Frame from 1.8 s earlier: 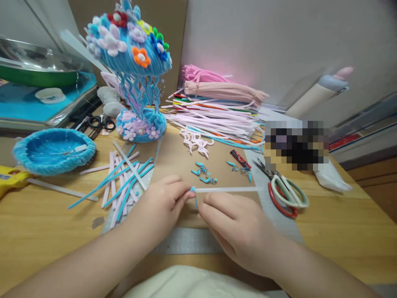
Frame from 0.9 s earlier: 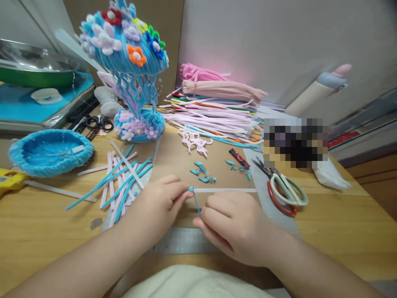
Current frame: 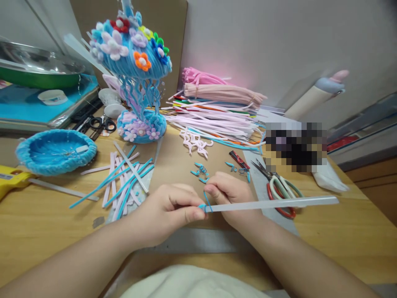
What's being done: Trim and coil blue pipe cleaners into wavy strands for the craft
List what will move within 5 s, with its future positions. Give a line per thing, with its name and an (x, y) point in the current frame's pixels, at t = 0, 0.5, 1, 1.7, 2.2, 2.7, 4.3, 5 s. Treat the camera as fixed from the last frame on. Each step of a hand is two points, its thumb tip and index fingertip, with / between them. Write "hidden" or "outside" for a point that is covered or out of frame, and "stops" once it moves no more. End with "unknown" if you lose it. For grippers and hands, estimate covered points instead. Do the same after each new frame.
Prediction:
translucent white glue stick: (268, 204) (216, 166) (249, 221) (200, 188) (229, 215) (227, 230) (182, 140) (206, 161)
blue pipe cleaner strand: (208, 203) (194, 179) (204, 209) (191, 190) (198, 200) (205, 214) (214, 166) (214, 166)
blue pipe cleaner strand: (232, 166) (232, 166) (232, 166) (232, 166) (232, 166) (232, 166) (233, 167) (199, 203)
left hand: (209, 214)/(207, 228) (186, 179)/(185, 189) (194, 209)/(195, 217) (184, 194)/(176, 207) (189, 198)/(189, 201) (185, 210)/(197, 203) (162, 159)/(165, 162) (197, 186)/(196, 192)
right hand: (204, 188)/(209, 201) (204, 196)/(205, 205) (213, 199)/(218, 210) (204, 199)/(202, 201) (203, 199)/(211, 206) (211, 214)/(212, 235) (237, 153)/(236, 154) (197, 214)/(194, 205)

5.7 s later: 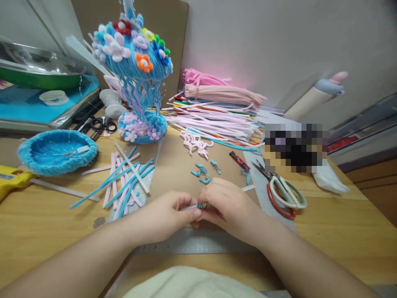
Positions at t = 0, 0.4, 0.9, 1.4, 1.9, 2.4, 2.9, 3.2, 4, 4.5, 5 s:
translucent white glue stick: (247, 188) (205, 219) (266, 233) (278, 243) (220, 171) (199, 211) (256, 193) (220, 184) (222, 177) (202, 212) (268, 224)
blue pipe cleaner strand: (202, 205) (200, 210) (212, 207) (209, 215) (190, 192) (197, 209) (197, 196) (192, 190) (194, 188) (202, 211) (204, 208)
left hand: (205, 212)/(201, 225) (198, 220)/(187, 233) (205, 224)/(199, 239) (207, 230)/(201, 249) (189, 188)/(181, 203) (182, 210)/(186, 215) (199, 201)/(195, 215) (183, 193)/(186, 195) (193, 190)/(186, 205) (185, 215)/(188, 220) (202, 211)/(204, 222)
right hand: (196, 213)/(202, 209) (210, 217)/(209, 217) (226, 205)/(229, 195) (214, 219)/(209, 213) (201, 208)/(199, 214) (209, 207)/(204, 214) (208, 197)/(211, 205) (205, 209)/(203, 215) (207, 203)/(205, 212) (209, 217)/(219, 227) (213, 212)/(218, 221)

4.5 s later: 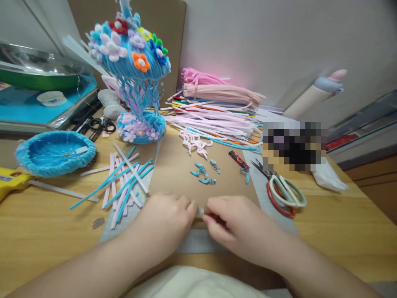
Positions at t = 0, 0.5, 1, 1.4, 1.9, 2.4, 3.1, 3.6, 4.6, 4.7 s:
translucent white glue stick: (201, 212) (267, 223) (200, 200) (231, 236) (246, 250) (239, 242) (175, 155) (185, 156) (195, 158) (196, 159)
blue pipe cleaner strand: (201, 211) (203, 208) (195, 200) (203, 214) (203, 219) (200, 212) (217, 168) (211, 170) stops
blue pipe cleaner strand: (246, 175) (246, 175) (246, 175) (246, 175) (246, 175) (246, 175) (246, 173) (246, 172) (230, 176) (222, 177)
left hand: (184, 215)/(187, 220) (201, 211)/(203, 222) (185, 202)/(184, 210) (192, 208)/(198, 207) (189, 214)/(200, 207) (189, 209)/(203, 203) (159, 163)/(154, 169) (168, 168)/(168, 167) unknown
right hand: (208, 216)/(218, 227) (212, 212)/(217, 220) (206, 204)/(209, 209) (205, 211)/(212, 210) (214, 215)/(214, 243) (205, 214)/(206, 223) (220, 164)/(217, 165) (241, 163)/(244, 165) (228, 173)/(227, 174) (224, 178)/(223, 176)

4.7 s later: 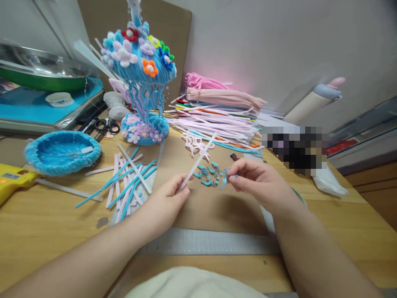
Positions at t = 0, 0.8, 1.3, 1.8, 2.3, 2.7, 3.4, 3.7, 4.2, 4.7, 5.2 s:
translucent white glue stick: (198, 161) (203, 202) (207, 202) (226, 221) (263, 268) (257, 201) (216, 224) (288, 239) (222, 184) (251, 244) (225, 189)
blue pipe cleaner strand: (225, 179) (201, 196) (201, 195) (199, 205) (208, 220) (197, 201) (204, 212) (205, 202) (194, 196) (206, 211) (197, 194)
left hand: (192, 190)/(198, 183) (199, 207)/(194, 217) (198, 207)/(191, 220) (193, 214)/(187, 227) (201, 239)/(192, 253) (197, 209)/(195, 222) (188, 211)/(194, 217) (197, 207)/(203, 213) (187, 192)/(188, 199) (194, 213)/(203, 220) (185, 194)/(188, 200)
right hand: (226, 180)/(225, 178) (211, 199)/(205, 201) (214, 196)/(208, 199) (205, 211)/(218, 210) (219, 217)/(218, 222) (201, 213)/(200, 217) (210, 211)/(209, 217) (211, 193)/(209, 202) (200, 212)/(204, 220) (209, 203)/(206, 206) (205, 208)/(211, 220)

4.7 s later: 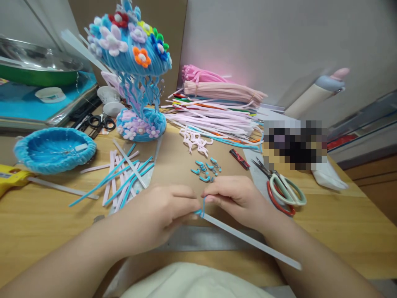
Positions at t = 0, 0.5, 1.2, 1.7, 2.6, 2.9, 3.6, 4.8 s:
translucent white glue stick: (249, 240) (223, 185) (229, 170) (248, 189) (231, 230) (230, 234) (188, 153) hidden
blue pipe cleaner strand: (203, 209) (193, 191) (195, 185) (196, 197) (203, 214) (203, 215) (221, 165) hidden
left hand: (191, 209)/(200, 216) (182, 190)/(186, 197) (194, 188)/(193, 202) (181, 200)/(181, 210) (189, 215)/(198, 207) (187, 212)/(199, 204) (163, 160)/(163, 160) (189, 187)/(196, 176)
right hand: (207, 199)/(204, 202) (202, 205)/(209, 216) (203, 194)/(208, 209) (204, 202)/(206, 211) (210, 212)/(212, 238) (205, 211)/(207, 235) (222, 168)/(222, 173) (230, 156)/(229, 156)

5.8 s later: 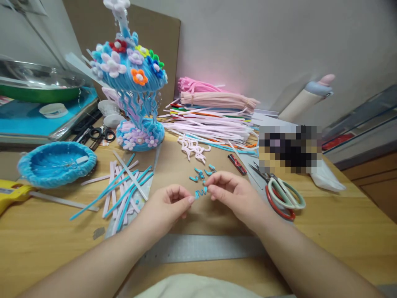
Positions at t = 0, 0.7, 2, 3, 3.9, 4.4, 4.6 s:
blue pipe cleaner strand: (202, 192) (205, 190) (208, 193) (198, 203) stops
blue pipe cleaner strand: (194, 179) (194, 179) (194, 179) (194, 179) (199, 183) (201, 192) (201, 195)
left hand: (200, 197)/(192, 204) (196, 199)/(190, 205) (192, 204)/(192, 210) (185, 198)/(187, 196) (185, 189)/(187, 192) (190, 198)/(193, 201) (190, 199)/(193, 203)
right hand: (206, 185)/(208, 187) (217, 178)/(221, 187) (222, 168)/(221, 175) (204, 184)/(203, 178) (207, 178)/(205, 183) (204, 185)/(204, 191) (203, 186)/(204, 191)

